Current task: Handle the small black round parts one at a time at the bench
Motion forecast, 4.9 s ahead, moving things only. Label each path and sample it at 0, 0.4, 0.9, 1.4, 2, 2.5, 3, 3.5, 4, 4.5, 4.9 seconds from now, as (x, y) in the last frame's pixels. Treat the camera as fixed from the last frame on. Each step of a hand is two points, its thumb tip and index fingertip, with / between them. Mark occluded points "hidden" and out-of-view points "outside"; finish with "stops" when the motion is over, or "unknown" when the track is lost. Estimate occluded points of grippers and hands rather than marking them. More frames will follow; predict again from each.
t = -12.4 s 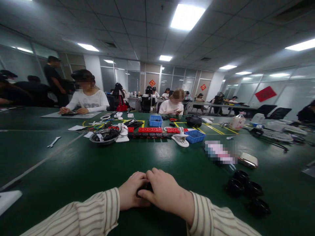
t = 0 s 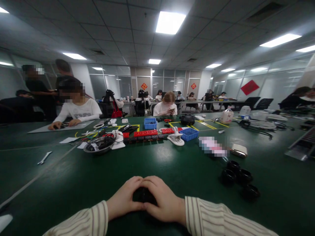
black round threaded part: (143, 196) (145, 198) (147, 204) (140, 205) (145, 209) (145, 209) (137, 211) (144, 209) (143, 216) (143, 210) (136, 211)
black round ring part: (144, 193) (146, 196) (148, 202) (141, 203) (146, 208) (146, 209) (136, 213) (145, 210) (143, 219) (144, 213) (144, 213)
left hand: (146, 208)/(149, 188) (148, 204)/(150, 192) (151, 213)/(151, 188) (145, 216)/(149, 199) (147, 215)/(152, 198) (149, 227)/(152, 189) (145, 219)/(152, 200) (150, 222)/(153, 197) (146, 230)/(153, 192) (145, 223)/(152, 200) (144, 224)/(153, 191)
right hand: (145, 207)/(139, 188) (144, 201)/(143, 190) (142, 210)/(139, 189) (147, 213)/(141, 211) (144, 210)/(141, 201) (140, 214)/(139, 194) (148, 218)/(142, 218) (136, 221)/(143, 197) (144, 220)/(137, 205) (140, 218)/(142, 202) (145, 223)/(139, 218)

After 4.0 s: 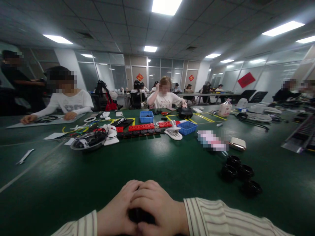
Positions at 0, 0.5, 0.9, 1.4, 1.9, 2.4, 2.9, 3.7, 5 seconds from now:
black round threaded part: (139, 216) (139, 210) (131, 214) (140, 210) (138, 202) (135, 196) (86, 166) (55, 171) (55, 171)
black round ring part: (141, 214) (141, 208) (141, 207) (142, 207) (145, 195) (148, 183) (149, 181) (149, 179) (31, 152)
left hand: (142, 235)/(150, 192) (142, 227)/(149, 201) (140, 229)/(150, 191) (143, 228)/(148, 203) outside/(151, 194) (136, 207)/(141, 192) (94, 165)/(86, 167) (153, 201)/(152, 174) (45, 147)/(33, 146)
right hand: (139, 230)/(131, 212) (135, 224)/(137, 206) (140, 232)/(133, 226) (135, 226)/(137, 205) outside/(131, 225) (146, 190)/(140, 178) (148, 189)/(149, 184) (149, 186)/(146, 169) (147, 181)/(144, 175)

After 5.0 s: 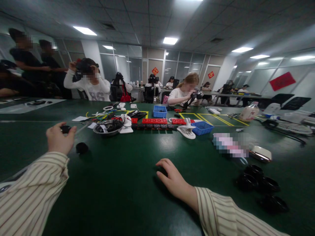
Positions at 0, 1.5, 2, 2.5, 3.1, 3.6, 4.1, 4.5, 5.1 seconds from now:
black round ring part: (65, 129) hidden hidden (80, 143) stops
black round part: (253, 172) (253, 172) (253, 172) (253, 172) (253, 172) (247, 171) (175, 168) (147, 180) (150, 185)
right hand: (158, 172)/(156, 167) (157, 176)/(155, 175) (157, 178)/(154, 176) (157, 179)/(155, 176) (242, 133)/(245, 135) (238, 158)/(243, 158) (171, 168)/(177, 167) (145, 183)/(146, 171) (144, 192)/(149, 178)

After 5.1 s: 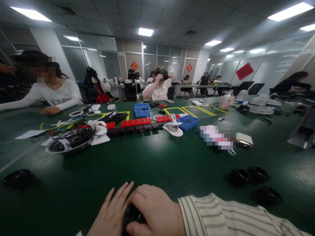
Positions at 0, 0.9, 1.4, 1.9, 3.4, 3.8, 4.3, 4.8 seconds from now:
black round part: (133, 218) (122, 232) (137, 231) (134, 229) (122, 220) (133, 220) (121, 227) (134, 226)
left hand: (132, 224)/(138, 193) outside/(143, 197) (118, 188)/(114, 198) outside/(138, 194) (138, 232)/(137, 218) (139, 235)/(142, 197) outside/(142, 207) outside/(142, 209)
right hand: (124, 235)/(130, 207) outside outside/(118, 225) outside/(120, 226) outside/(118, 235) outside/(125, 207) outside outside/(125, 218)

